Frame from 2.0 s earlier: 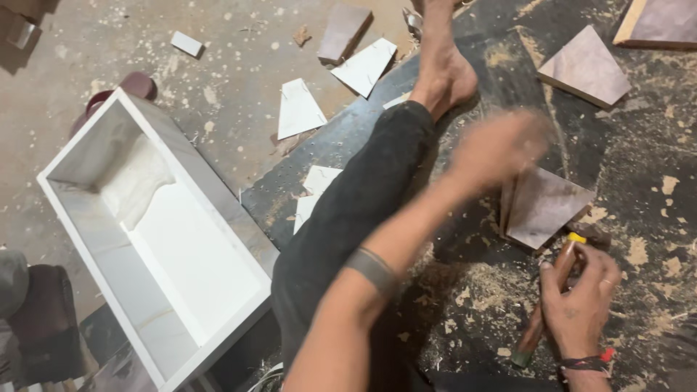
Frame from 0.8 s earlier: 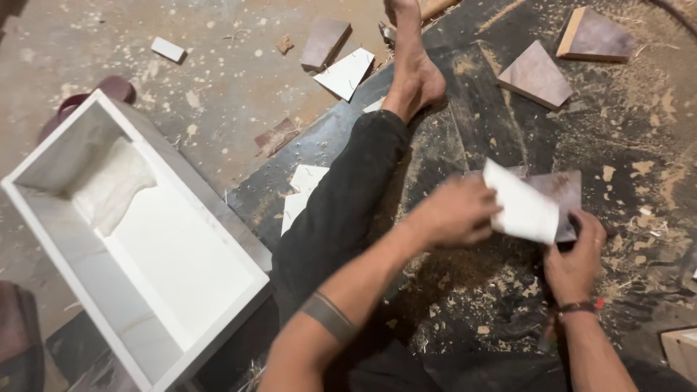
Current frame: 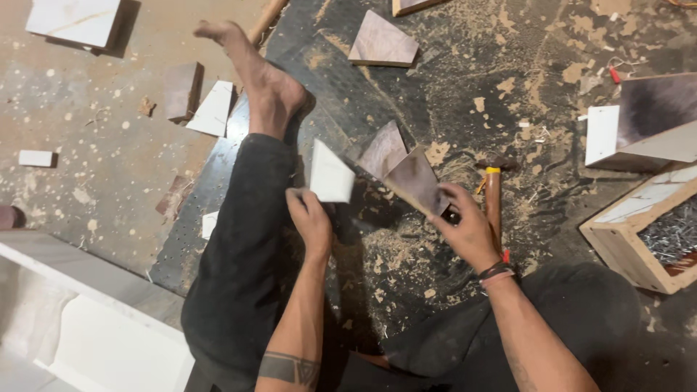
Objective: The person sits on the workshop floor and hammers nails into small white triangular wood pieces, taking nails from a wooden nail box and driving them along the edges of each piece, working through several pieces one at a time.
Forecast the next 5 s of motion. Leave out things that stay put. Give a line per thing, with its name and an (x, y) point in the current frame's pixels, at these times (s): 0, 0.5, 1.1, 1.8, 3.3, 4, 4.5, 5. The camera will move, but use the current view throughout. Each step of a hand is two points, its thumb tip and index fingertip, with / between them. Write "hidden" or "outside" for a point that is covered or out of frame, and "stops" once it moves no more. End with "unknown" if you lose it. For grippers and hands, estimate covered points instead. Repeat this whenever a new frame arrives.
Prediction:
wooden-handled hammer: (493, 207) (493, 207) (493, 207) (493, 207) (493, 207) (493, 207) (493, 207) (485, 219)
white trapezoid panel: (330, 175) (421, 205) (426, 190) (402, 186) (398, 188) (395, 185) (371, 181) (374, 178)
brown laminated wood piece: (416, 182) (403, 234) (390, 232) (396, 213) hidden hidden (401, 195) (407, 195)
left hand: (309, 187)/(310, 189) (388, 210)/(376, 210) (386, 236)/(353, 202) (375, 211)/(367, 192) (371, 213)/(365, 196) (380, 204)/(374, 194) (360, 200)/(356, 195) (367, 196)/(359, 190)
right hand: (431, 220)/(443, 187) (446, 214)/(439, 199) (442, 217)/(461, 198) (421, 219)/(433, 185) (422, 216)/(426, 213) (419, 212)/(422, 209) (401, 204)/(403, 201) (471, 242)/(495, 217)

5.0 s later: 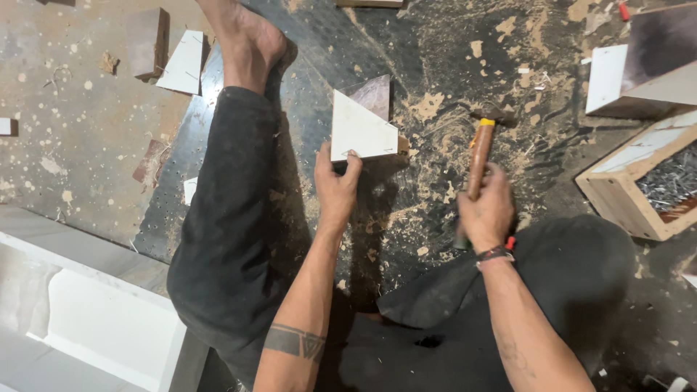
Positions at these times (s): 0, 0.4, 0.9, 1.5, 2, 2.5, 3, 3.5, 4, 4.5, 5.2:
wooden-handled hammer: (477, 171) (459, 197) (443, 209) (435, 195) (509, 192) (519, 212) (455, 212) (434, 198) (419, 203) (407, 202) (397, 208)
left hand: (354, 152)/(346, 147) (356, 145)/(347, 139) (356, 143)/(347, 138) (356, 135)/(346, 130) (358, 135)/(347, 128) (354, 140)/(342, 134) (353, 150)/(345, 143) (345, 164)/(318, 130) (340, 167)/(334, 142) (345, 160)/(335, 144) (344, 161)/(342, 145)
right hand: (463, 198)/(487, 171) (466, 207)/(443, 187) (444, 226)/(443, 201) (438, 221)/(442, 191) (486, 230)/(488, 211) (467, 232)/(474, 204) (440, 230)/(447, 212) (432, 222)/(432, 199) (419, 229)/(425, 199) (412, 229)/(417, 197) (410, 238)/(416, 201)

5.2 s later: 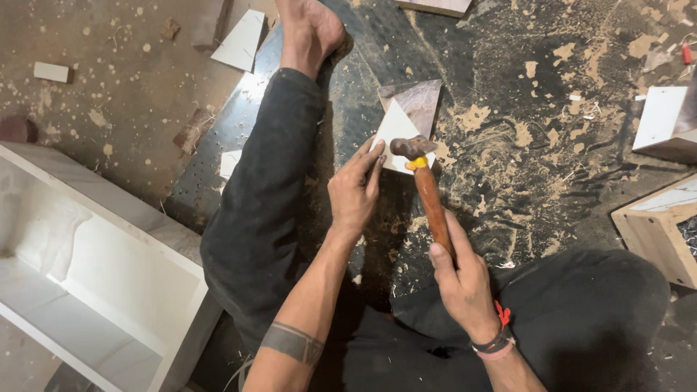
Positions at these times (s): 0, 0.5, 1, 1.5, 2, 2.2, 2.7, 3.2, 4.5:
wooden-handled hammer: (433, 212) (449, 210) (442, 212) (437, 212) (450, 225) (456, 209) (459, 212) (476, 201) (474, 232)
white trapezoid panel: (400, 136) (400, 141) (394, 141) (395, 142) (398, 145) (396, 147) (392, 146) (401, 175) (404, 135)
left hand: (380, 160)/(381, 144) (379, 170)/(381, 143) (372, 175)/(378, 148) (373, 175)/(379, 149) (372, 179)/(361, 122) (371, 180)/(360, 122) (368, 179)/(359, 123) (373, 174)/(378, 152) (384, 169)/(384, 151)
right hand: (435, 246)/(446, 211) (449, 245)/(456, 212) (447, 245)/(454, 209) (440, 252)/(445, 217) (437, 247)/(451, 214) (451, 252)/(459, 217) (450, 237)/(454, 218) (462, 216)/(485, 196) (452, 250)/(456, 230)

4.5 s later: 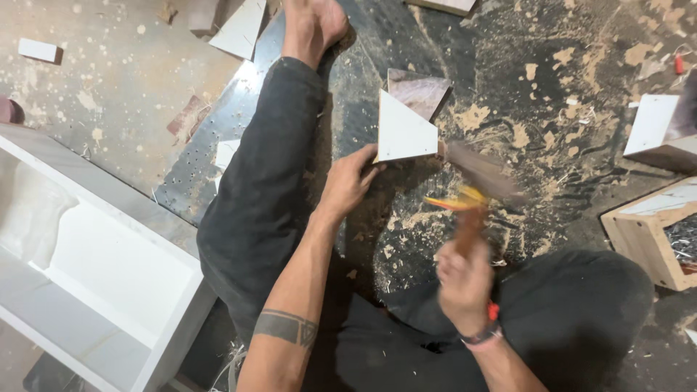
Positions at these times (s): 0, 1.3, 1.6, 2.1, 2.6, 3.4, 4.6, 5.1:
wooden-handled hammer: (469, 231) (501, 183) (484, 200) stops
white trapezoid panel: (403, 132) (418, 211) (427, 232) (451, 207) (471, 188) (474, 176) (407, 153) (408, 151)
brown laminated wood piece: (439, 148) hidden (388, 213) (424, 182) (412, 166) (419, 145) (438, 137) (439, 136)
brown laminated wood piece: (420, 93) (420, 93) (420, 93) (416, 104) (385, 152) (413, 176) (375, 176) (382, 177)
left hand: (382, 165)/(383, 147) (378, 192)/(392, 185) (384, 184)/(397, 169) (412, 138)/(392, 92) (360, 152)/(337, 142) (379, 188)/(386, 171) (380, 184)/(362, 149) (371, 180)/(351, 139)
right hand: (447, 247)/(451, 228) (465, 201)/(480, 178) (431, 220)/(427, 213) (452, 213)/(454, 206) (478, 201)/(466, 199) (482, 192)/(472, 188) (426, 158)/(429, 156) (431, 159)/(432, 154)

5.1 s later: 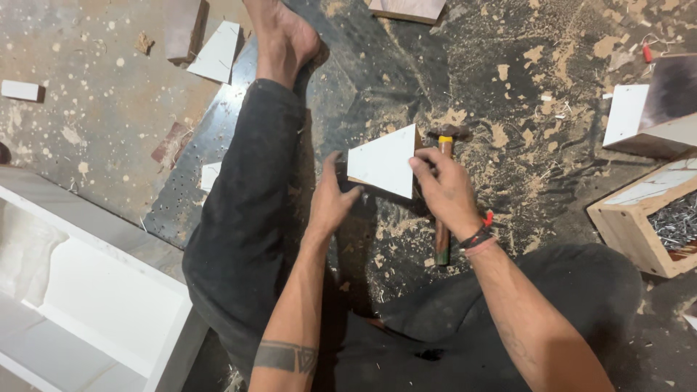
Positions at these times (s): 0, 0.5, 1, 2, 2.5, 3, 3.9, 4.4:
wooden-handled hammer: (444, 191) (466, 178) (481, 178) (495, 229) (466, 239) (458, 236) (470, 184) (470, 184)
brown laminated wood piece: (419, 142) (418, 162) hidden hidden hidden hidden hidden hidden
brown laminated wood piece: (368, 186) (372, 192) hidden hidden hidden hidden hidden (401, 189)
left hand: (359, 189)/(336, 151) (422, 234)/(416, 224) (438, 98)/(436, 102) (404, 192)/(403, 180) (413, 191)/(412, 180) (412, 188)/(411, 180) (411, 194)/(410, 178) (401, 188)/(397, 170)
right hand: (415, 164)/(416, 159) (450, 199)/(471, 186) (444, 202)/(464, 193) (496, 228)/(482, 226) (483, 271)/(489, 232) (485, 271)/(488, 231) (430, 206)/(440, 171) (421, 193)/(426, 176)

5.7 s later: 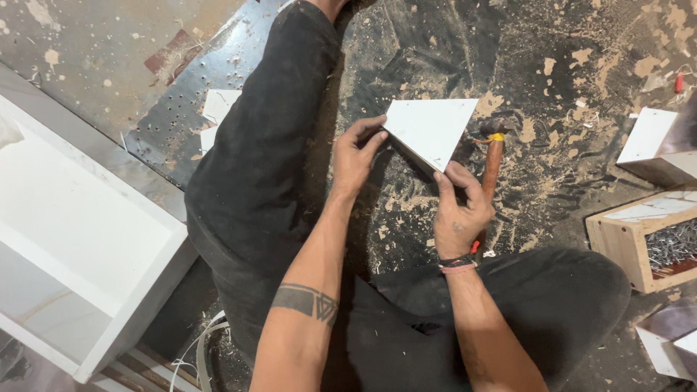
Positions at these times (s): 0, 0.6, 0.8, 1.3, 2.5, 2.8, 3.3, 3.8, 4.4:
white trapezoid panel: (431, 127) (441, 124) (441, 123) (445, 122) (444, 128) (442, 131) (437, 133) (445, 132) (448, 133)
brown laminated wood piece: (409, 158) (419, 156) (421, 155) (424, 156) (421, 158) (421, 162) (419, 163) (429, 173) (434, 176)
left hand: (384, 134)/(384, 119) (395, 133)/(392, 117) (401, 132)/(394, 114) (424, 128)/(394, 103) (422, 141)/(408, 110) (401, 136)/(404, 113) (395, 144)/(395, 126) (420, 159)/(425, 142) (420, 162)/(425, 147)
right hand: (441, 175)/(448, 169) (446, 172)/(452, 170) (447, 170)/(452, 168) (448, 169)/(453, 168) (448, 175)/(454, 175) (447, 178)/(453, 178) (445, 179)/(452, 180) (445, 179)/(451, 180) (455, 192)/(482, 177)

